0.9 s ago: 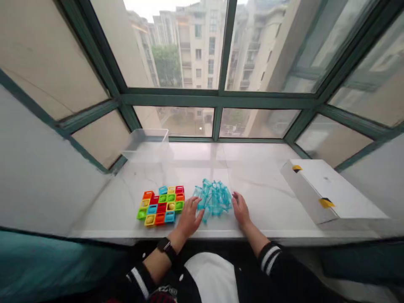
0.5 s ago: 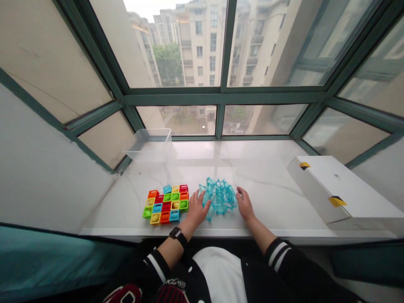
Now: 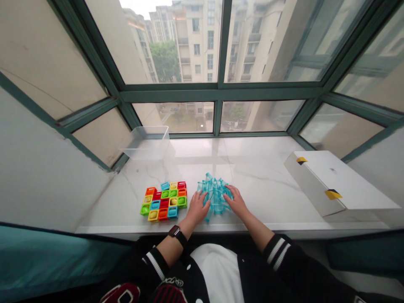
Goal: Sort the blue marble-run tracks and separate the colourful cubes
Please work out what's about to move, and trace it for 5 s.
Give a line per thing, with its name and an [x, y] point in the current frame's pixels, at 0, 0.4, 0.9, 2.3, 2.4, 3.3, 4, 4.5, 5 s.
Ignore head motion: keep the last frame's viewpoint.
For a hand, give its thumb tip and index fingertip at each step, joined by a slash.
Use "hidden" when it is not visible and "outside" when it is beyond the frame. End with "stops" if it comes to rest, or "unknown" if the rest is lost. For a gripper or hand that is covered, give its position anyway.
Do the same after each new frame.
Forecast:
short curved blue track: hidden hidden hidden [211, 184] [212, 181] [216, 186] [231, 180] [256, 178] [254, 177]
left hand: [208, 202]/[207, 193] [207, 203]/[205, 193] [204, 201]/[205, 193] [205, 205]/[202, 192] [205, 204]/[203, 193] [217, 193]/[216, 187] [227, 196]/[227, 190] [206, 195]/[205, 189] [202, 198]/[200, 192]
right hand: [225, 195]/[225, 186] [226, 198]/[226, 188] [228, 200]/[225, 193] [215, 186]/[213, 186] [217, 182]/[216, 182] [226, 197]/[220, 195] [234, 198]/[232, 193] [258, 190]/[256, 189] [256, 187]/[253, 185]

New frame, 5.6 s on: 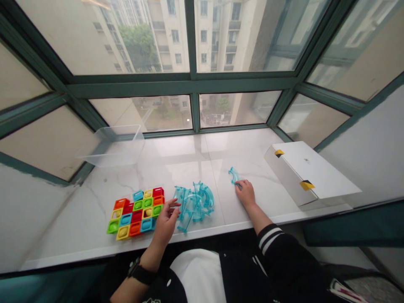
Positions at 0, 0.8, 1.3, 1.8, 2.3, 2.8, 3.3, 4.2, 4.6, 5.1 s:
long wavy blue track: hidden hidden hidden hidden hidden hidden [192, 198] [186, 205] [186, 206] [191, 204]
left hand: [178, 208]/[177, 200] [177, 212]/[177, 204] [179, 213]/[178, 206] [189, 222]/[191, 212] [188, 221]/[194, 210] [188, 220]/[194, 206] [190, 223]/[193, 208] [176, 204]/[181, 197] stops
right hand: [237, 186]/[235, 184] [206, 208]/[203, 195] [204, 208]/[201, 204] [206, 201]/[204, 198] [207, 200]/[206, 198] [207, 203]/[205, 201] [204, 208]/[201, 206] [199, 217]/[193, 215] [197, 222]/[192, 210] [200, 217]/[197, 204]

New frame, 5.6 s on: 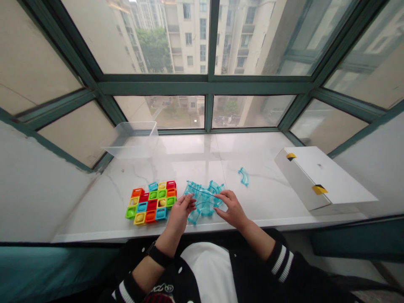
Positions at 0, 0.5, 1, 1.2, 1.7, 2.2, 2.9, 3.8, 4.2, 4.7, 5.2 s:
long wavy blue track: [205, 194] [214, 192] [260, 173] [262, 174] [260, 176] stops
left hand: [191, 195]/[192, 196] [194, 197]/[196, 198] [193, 201]/[193, 198] [193, 201]/[192, 198] [194, 201]/[193, 198] [192, 200]/[191, 197] [182, 197]/[181, 193] [194, 203]/[195, 196] [191, 203]/[191, 193] [188, 205]/[189, 194] [183, 209]/[190, 193]
right hand: [216, 207]/[214, 196] [226, 204]/[225, 194] [261, 185]/[265, 181] [264, 183]/[268, 181] [261, 184]/[265, 182] [260, 185]/[266, 182] [236, 193]/[234, 187] [208, 214]/[203, 206] stops

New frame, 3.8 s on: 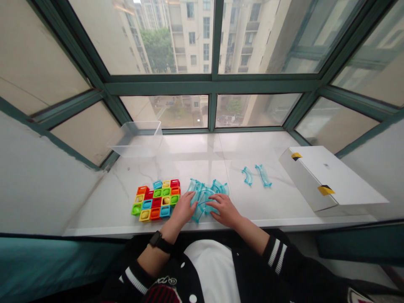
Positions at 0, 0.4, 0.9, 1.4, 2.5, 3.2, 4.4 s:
straight blue track: [198, 194] [195, 190] [193, 191] [194, 192] [195, 190] [208, 182] [231, 175]
left hand: [197, 202]/[198, 195] [194, 201]/[195, 191] [192, 203]/[192, 192] [187, 207]/[193, 192] [194, 204]/[194, 188] [207, 203]/[208, 185] [193, 199]/[193, 194]
right hand: [212, 212]/[206, 205] [211, 213]/[205, 205] [211, 212]/[205, 205] [211, 212]/[205, 205] [211, 211]/[206, 204] [216, 203]/[209, 197] [236, 184]/[233, 180]

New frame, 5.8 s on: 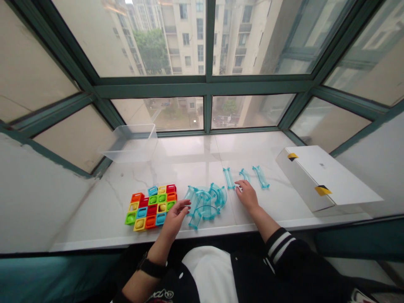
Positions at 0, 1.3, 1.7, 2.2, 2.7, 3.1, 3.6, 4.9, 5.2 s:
short curved blue track: [194, 220] [194, 220] [194, 220] [196, 220] [197, 218] [198, 217] [198, 217] [205, 204] [202, 195]
left hand: [188, 207]/[189, 201] [192, 211]/[193, 204] [198, 225]/[200, 204] [196, 229]/[197, 204] [196, 224]/[200, 209] [198, 222]/[201, 211] [197, 222]/[201, 211] [203, 213]/[205, 211] [202, 207]/[203, 204]
right hand: [238, 187]/[234, 183] [240, 188]/[237, 182] [215, 212]/[209, 203] [216, 210]/[209, 205] [216, 209]/[210, 209] [215, 211]/[210, 211] [214, 210]/[210, 211] [211, 211]/[210, 194] [209, 214]/[204, 211]

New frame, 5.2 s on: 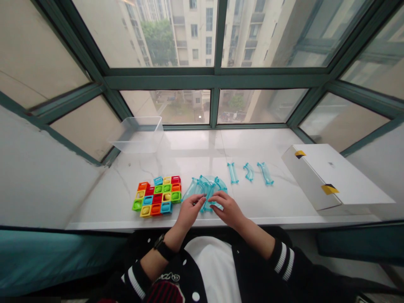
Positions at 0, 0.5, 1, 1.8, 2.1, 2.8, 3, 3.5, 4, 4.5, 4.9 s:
short curved blue track: [206, 186] [229, 176] [249, 170] stops
left hand: [206, 198]/[206, 195] [230, 196]/[229, 184] [251, 186]/[249, 174] [254, 183]/[247, 173] [254, 183]/[247, 173] [254, 183]/[247, 173] [255, 183]/[248, 172] [201, 174]/[200, 168] [185, 206]/[190, 201] [188, 202]/[190, 201] [181, 198]/[179, 197]
right hand: [212, 205]/[208, 202] [236, 192]/[233, 191] [255, 181]/[253, 179] [253, 180]/[250, 178] [252, 180]/[249, 178] [252, 181]/[248, 176] [253, 181]/[249, 174] [255, 188]/[253, 180] [227, 200]/[224, 192] [223, 203]/[219, 194] [220, 203]/[216, 194]

